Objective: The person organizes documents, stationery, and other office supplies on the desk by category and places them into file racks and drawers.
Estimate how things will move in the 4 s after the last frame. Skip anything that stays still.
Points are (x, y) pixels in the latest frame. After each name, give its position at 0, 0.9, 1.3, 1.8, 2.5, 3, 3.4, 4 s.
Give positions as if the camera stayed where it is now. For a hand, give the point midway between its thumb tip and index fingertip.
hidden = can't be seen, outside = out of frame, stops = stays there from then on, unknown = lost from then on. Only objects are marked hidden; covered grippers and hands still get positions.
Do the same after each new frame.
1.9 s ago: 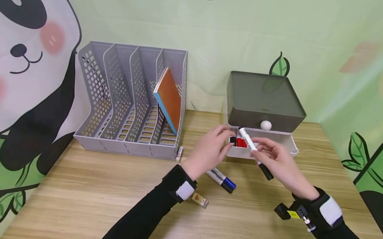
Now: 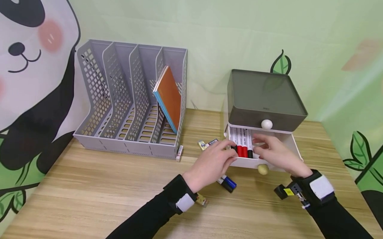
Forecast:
white marker with black cap: (223, 184) (223, 184) (223, 184) (212, 178) (213, 177) (213, 180) (213, 181) (215, 188)
left hand: (232, 156) (209, 151) (201, 157) (201, 159) (199, 161) (198, 166) (197, 169) (203, 167)
right hand: (245, 141) (234, 157) (216, 176) (212, 180) (213, 179) (215, 178) (216, 178) (211, 175)

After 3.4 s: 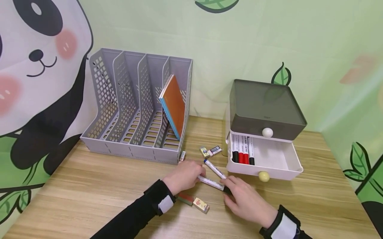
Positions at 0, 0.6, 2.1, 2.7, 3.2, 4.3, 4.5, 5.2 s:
white marker with black cap: (215, 185) (218, 191) (260, 167) (268, 157) (263, 152) (255, 150) stops
left hand: (199, 174) (205, 172) (232, 159) (231, 161) (231, 161) (226, 158) (221, 156) (202, 159)
right hand: (217, 183) (212, 180) (248, 158) (256, 150) (255, 149) (252, 147) (251, 148) (220, 174)

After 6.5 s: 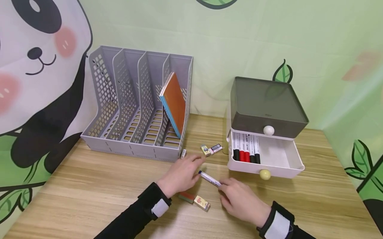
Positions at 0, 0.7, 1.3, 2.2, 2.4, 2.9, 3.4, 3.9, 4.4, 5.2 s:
white marker with blue cap: (215, 183) (221, 190) (228, 187) (253, 169) (257, 165) (270, 161) (278, 157) (272, 152) (264, 151) (262, 150)
left hand: (201, 163) (203, 174) (206, 160) (225, 155) (232, 158) stops
right hand: (215, 187) (221, 187) (225, 185) (241, 162) (246, 158) (257, 151) (264, 149) (263, 146) (257, 147) (253, 149)

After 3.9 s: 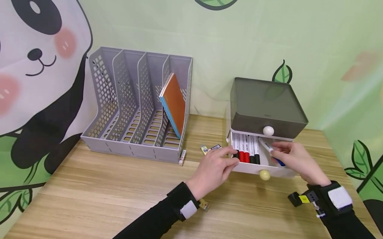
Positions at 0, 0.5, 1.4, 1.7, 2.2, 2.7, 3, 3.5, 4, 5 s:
white marker with blue cap: (272, 152) (264, 151) (261, 151) (261, 151) (265, 148) (265, 148) (265, 148) (265, 148) (265, 148) hidden
pale pink drawer with yellow knob: (264, 157) (264, 157) (264, 157) (264, 157) (264, 157) (264, 157) (265, 157) (264, 153) (263, 147) (260, 140)
left hand: (233, 160) (232, 160) (232, 160) (232, 160) (232, 160) (231, 160) (230, 161) (230, 158) (230, 153) (230, 146)
right hand: (262, 146) (257, 148) (253, 149) (254, 149) (255, 152) (248, 166) (253, 167) (255, 161) (259, 160) (255, 147)

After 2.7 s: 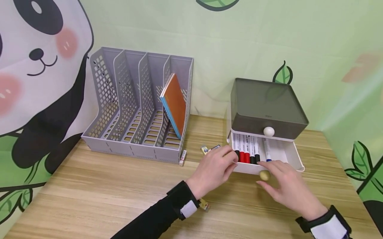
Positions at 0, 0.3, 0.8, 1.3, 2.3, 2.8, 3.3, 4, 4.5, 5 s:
pale pink drawer with yellow knob: (265, 158) (265, 158) (264, 153) (263, 148) (260, 141) stops
yellow drawer with dark knob: hidden hidden hidden hidden (254, 153) (254, 153) (254, 153) (254, 161) (255, 168) (255, 170)
left hand: (231, 160) (230, 162) (230, 159) (230, 153) (231, 147) (230, 162) (228, 164) (212, 162) (212, 166) (213, 172)
right hand: (248, 167) (254, 168) (256, 161) (259, 161) (256, 148) (247, 157) (243, 157) (242, 168) (242, 184) (242, 188)

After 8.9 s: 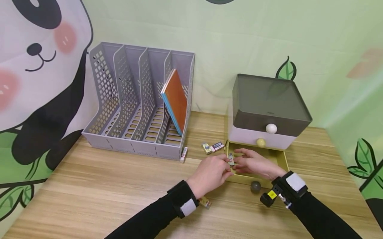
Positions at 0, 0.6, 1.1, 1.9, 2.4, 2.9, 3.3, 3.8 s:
eraser in navy and white sleeve: (217, 146) (217, 146) (217, 146) (217, 146) (222, 147) (221, 149) (220, 148) (229, 150)
left hand: (227, 169) (218, 161) (204, 153) (211, 148) (213, 146) (211, 149) (210, 150) (218, 154)
right hand: (230, 153) (231, 154) (233, 158) (232, 165) (232, 165) (233, 166) (236, 165) (238, 155)

